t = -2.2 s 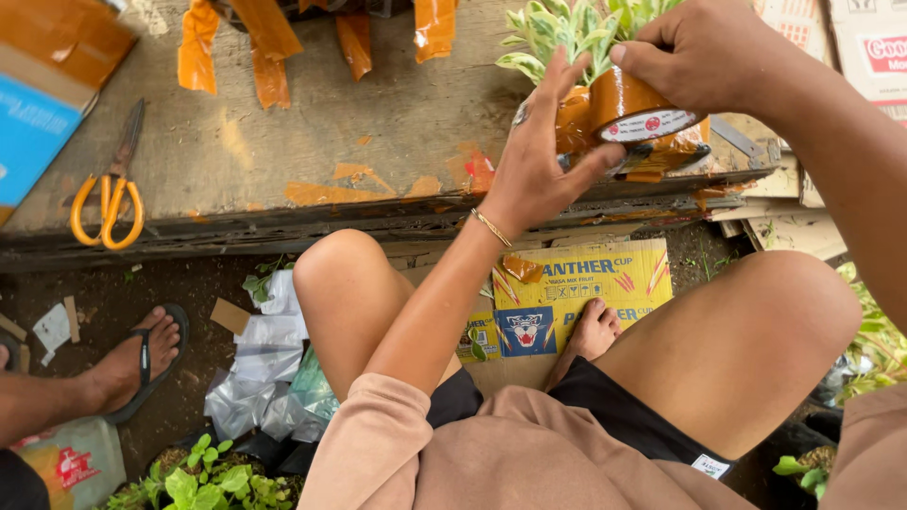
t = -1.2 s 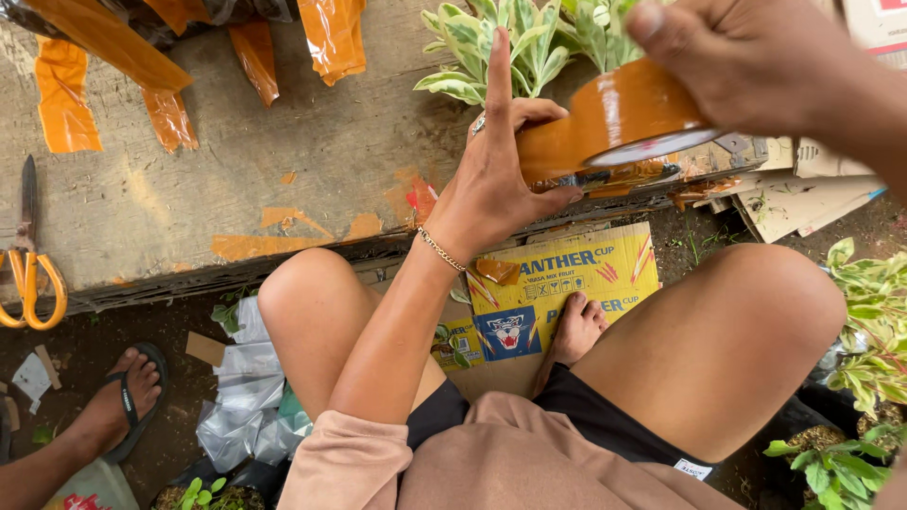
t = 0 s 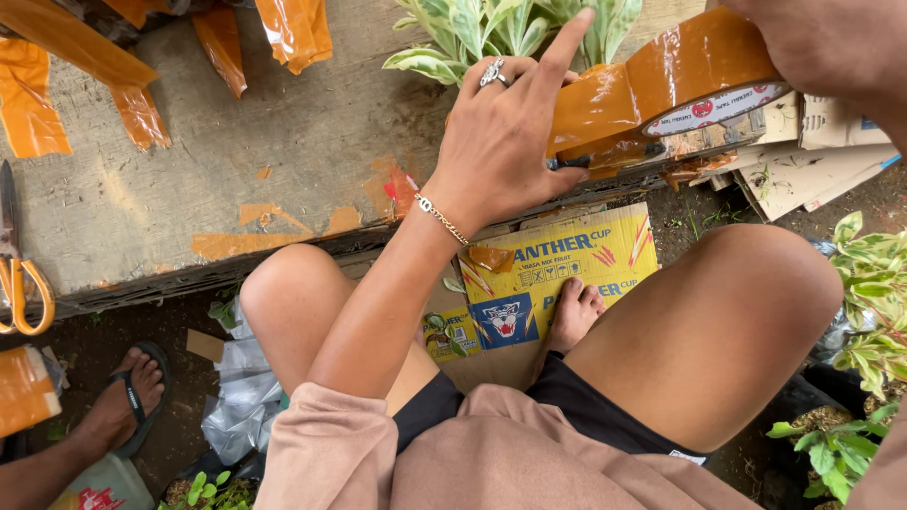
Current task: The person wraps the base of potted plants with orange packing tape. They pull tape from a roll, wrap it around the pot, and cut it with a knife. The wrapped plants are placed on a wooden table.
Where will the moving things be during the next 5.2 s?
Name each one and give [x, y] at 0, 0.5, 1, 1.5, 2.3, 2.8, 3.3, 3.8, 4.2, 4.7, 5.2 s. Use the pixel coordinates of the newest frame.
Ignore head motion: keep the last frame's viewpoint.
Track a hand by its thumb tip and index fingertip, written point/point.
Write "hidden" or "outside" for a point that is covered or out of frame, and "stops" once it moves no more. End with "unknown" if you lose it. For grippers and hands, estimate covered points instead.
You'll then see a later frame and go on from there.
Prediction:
roll of orange packing tape: [706, 74] [720, 91] [714, 108] [703, 99] [705, 108] [676, 120] [697, 107] [675, 99] [707, 98] outside [884, 27]
small taped bundle of variegated potted plants: [556, 102] [555, 107] [557, 102] [555, 101] [543, 105] [541, 103] [529, 116] [508, 109] [543, 106] [726, 51] [685, 55]
left hand: [578, 178]/[575, 18] [577, 178]/[574, 40] [575, 184]/[570, 44] [594, 228]/[598, 62] [632, 189]/[650, 55] [622, 176]/[647, 43] [604, 191]/[615, 52] [390, 132]/[384, 120] [442, 122]/[461, 149] [605, 74]/[609, 106] [652, 117]/[604, 20]
right hand: [713, 15]/[724, 44] [695, 59]/[721, 81] [682, 98]/[712, 96] [668, 101]/[688, 75] [726, 38]/[743, 88] [669, 56]/[704, 89] [706, 49]/[710, 53] [674, 36]/[680, 53] [719, 33]/[717, 47] outside outside

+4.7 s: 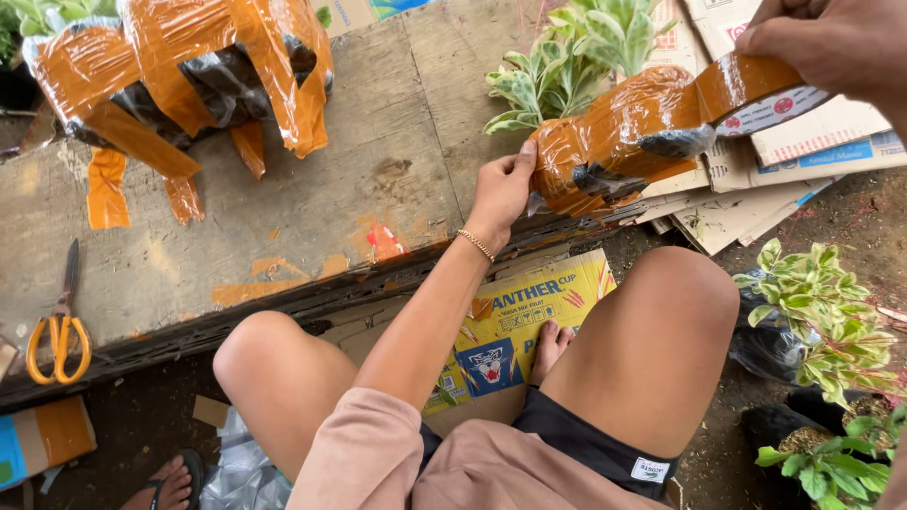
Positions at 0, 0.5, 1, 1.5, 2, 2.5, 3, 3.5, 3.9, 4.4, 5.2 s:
roll of orange packing tape: [758, 93] [701, 96] [584, 96] [599, 105] [597, 135] [573, 156] [512, 136] [468, 151] [492, 143] [478, 159] [545, 148]
small taped bundle of variegated potted plants: [609, 120] [579, 125] [521, 153] [516, 136] [503, 131] [496, 144] [444, 155] [442, 160] [485, 161] [469, 169] [476, 158]
left hand: [528, 143]/[541, 167] [532, 157]/[489, 101] [544, 190]/[521, 82] [538, 190]/[525, 93] [527, 190]/[508, 90] [523, 191]/[476, 84] [423, 143]/[438, 163] [408, 147]/[421, 162] [446, 148]/[462, 168] [443, 188]/[406, 124] [477, 216]/[431, 120]
right hand: [747, 40]/[749, 49] [670, 46]/[684, 52] [598, 79]/[614, 96] [609, 44]/[606, 61] [593, 91]/[615, 124] [548, 129]/[575, 130] [562, 112]/[538, 83] [530, 150]/[510, 162] [564, 116]/[548, 137] [464, 183]/[478, 136] [513, 115]/[533, 119]

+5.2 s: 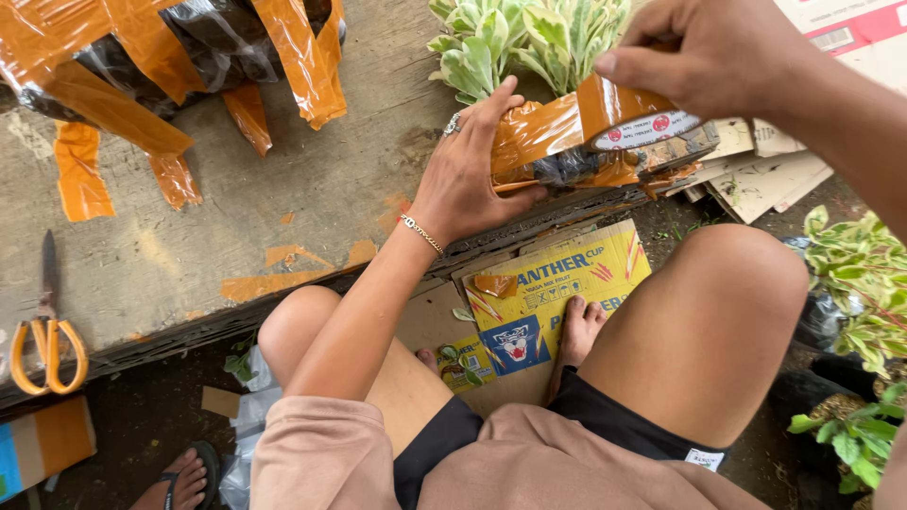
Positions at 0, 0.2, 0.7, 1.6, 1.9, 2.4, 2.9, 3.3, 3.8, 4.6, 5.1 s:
roll of orange packing tape: [635, 111] [640, 114] [658, 111] [671, 132] [674, 126] [649, 129] [712, 129] [736, 87] [734, 89] [789, 88] [732, 87]
small taped bundle of variegated potted plants: [553, 125] [561, 123] [571, 114] [564, 115] [560, 112] [553, 117] [553, 112] [548, 117] [544, 121] [572, 109] [683, 110]
left hand: [543, 192]/[507, 78] [567, 193]/[550, 44] [586, 176]/[595, 31] [586, 187]/[612, 85] [616, 235]/[639, 99] [618, 228]/[629, 84] [612, 221]/[629, 95] [618, 226]/[635, 131] [625, 192]/[643, 75] [659, 160]/[690, 45] [642, 189]/[678, 33]
right hand: [603, 70]/[618, 75] [613, 78]/[628, 95] [655, 68]/[673, 95] [633, 137]/[689, 122] [662, 104]/[688, 111] [643, 87]/[673, 110] [717, 93]/[744, 113] [651, 119]/[672, 115] [648, 109]/[674, 108] [683, 104]/[712, 115] [737, 84]/[769, 114]

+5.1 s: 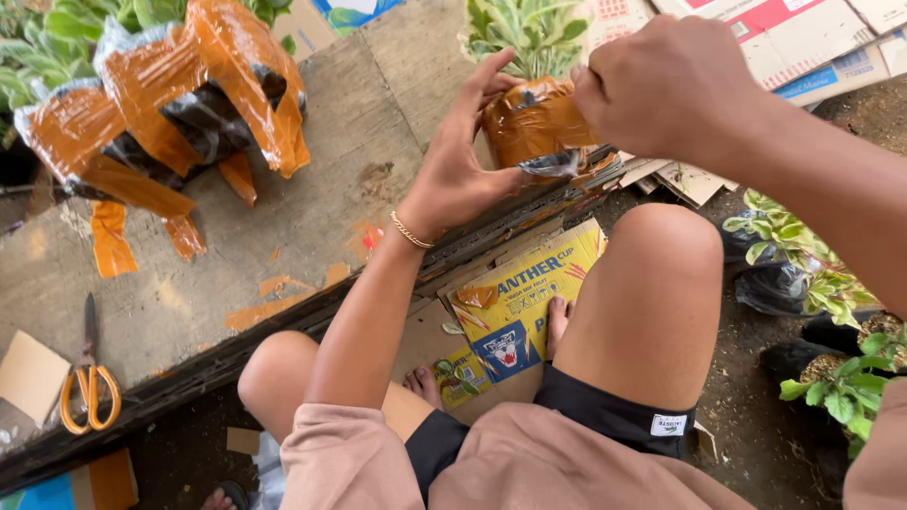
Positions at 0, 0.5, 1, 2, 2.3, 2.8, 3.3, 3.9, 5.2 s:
roll of orange packing tape: [602, 85] [521, 94] [539, 103] [581, 151] [590, 176] [591, 192] [578, 209] [523, 253] [532, 248]
small taped bundle of variegated potted plants: [536, 106] [493, 120] [481, 114] [504, 123] [506, 123] [512, 117] [498, 106] [458, 113] [446, 127]
flat gray knife blade: hidden [581, 124] [581, 124] [581, 124] [581, 124] [581, 124] [581, 124] [581, 124] [602, 128]
left hand: [530, 175]/[508, 52] [432, 91]/[473, 119] [428, 81]/[459, 112] [464, 40]/[455, 71] [460, 48]/[450, 76] [463, 31]/[427, 27] [526, 167]/[575, 130] [465, 232]/[526, 149] [519, 225]/[523, 217]
right hand: [579, 81]/[619, 99] [517, 62]/[532, 82] [511, 52]/[539, 80] [573, 118]/[586, 151] [589, 143]/[598, 177] [588, 163]/[602, 192] [585, 182]/[588, 210] [511, 234]/[518, 243] [590, 127]/[599, 110]

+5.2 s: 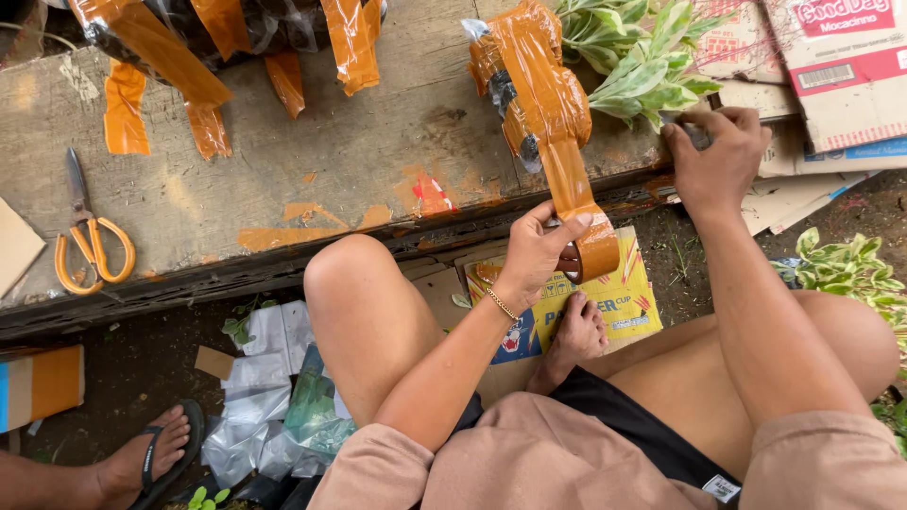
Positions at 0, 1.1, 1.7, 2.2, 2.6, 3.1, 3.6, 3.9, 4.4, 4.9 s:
roll of orange packing tape: [588, 244] [584, 247] [580, 301] [527, 311] [459, 276] [423, 278] [383, 291] [377, 293] [367, 254] [319, 191]
small taped bundle of variegated potted plants: [546, 82] [546, 82] [546, 82] [546, 82] [539, 92] [542, 78] [498, 80] [460, 77] [598, 10] outside
flat gray knife blade: [694, 136] [696, 161] [651, 168] [623, 172] stops
left hand: [584, 217]/[586, 209] [573, 210]/[582, 211] [596, 253]/[601, 259] [545, 268]/[549, 274] [471, 237]/[485, 243] [429, 237]/[441, 236] [388, 247]/[405, 240] [384, 246]/[400, 243] [368, 224]/[384, 217] [305, 185]/[303, 168]
right hand: [678, 132]/[694, 116] [690, 168]/[671, 165] [636, 176]/[626, 174] [560, 170]/[567, 69] [552, 174]/[519, 82] [568, 90]/[576, 104] [475, 109]/[524, 91] [436, 132]/[471, 102] [568, 6]/outside outside

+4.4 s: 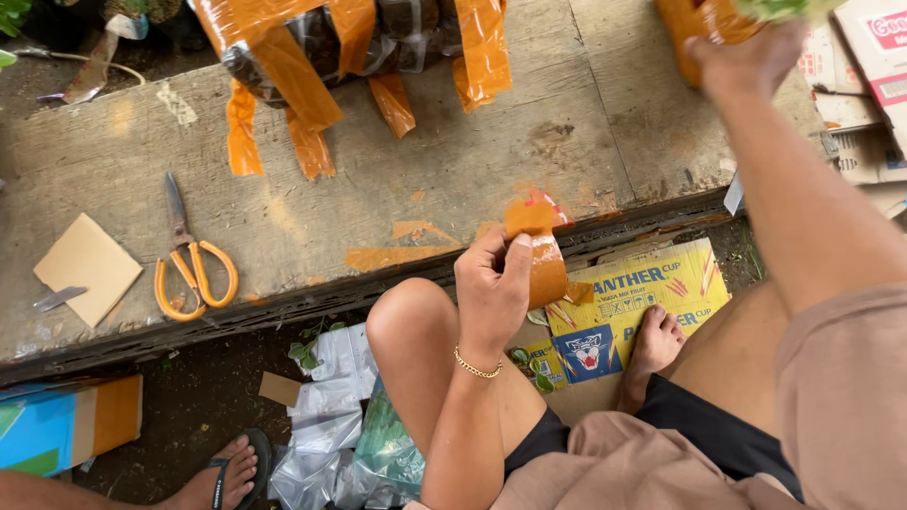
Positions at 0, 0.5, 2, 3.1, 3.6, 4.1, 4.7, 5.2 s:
roll of orange packing tape: [536, 266] [469, 212] [484, 164] [507, 174] [407, 201] [457, 217] stops
small taped bundle of variegated potted plants: [716, 25] [761, 4] [775, 17] stops
left hand: [524, 237]/[535, 229] [456, 199]/[450, 183] [515, 175]/[490, 152] [547, 183]/[530, 136] [445, 204]/[389, 146] [616, 210]/[608, 195] [672, 239]/[662, 232] [704, 252]/[704, 209]
right hand: [685, 22]/outside outside [778, 71]/[772, 69] [737, 76]/[739, 93] [794, 83]/[811, 102] [723, 156]/[730, 152] [738, 184]/[738, 190] [861, 354]/[893, 376]

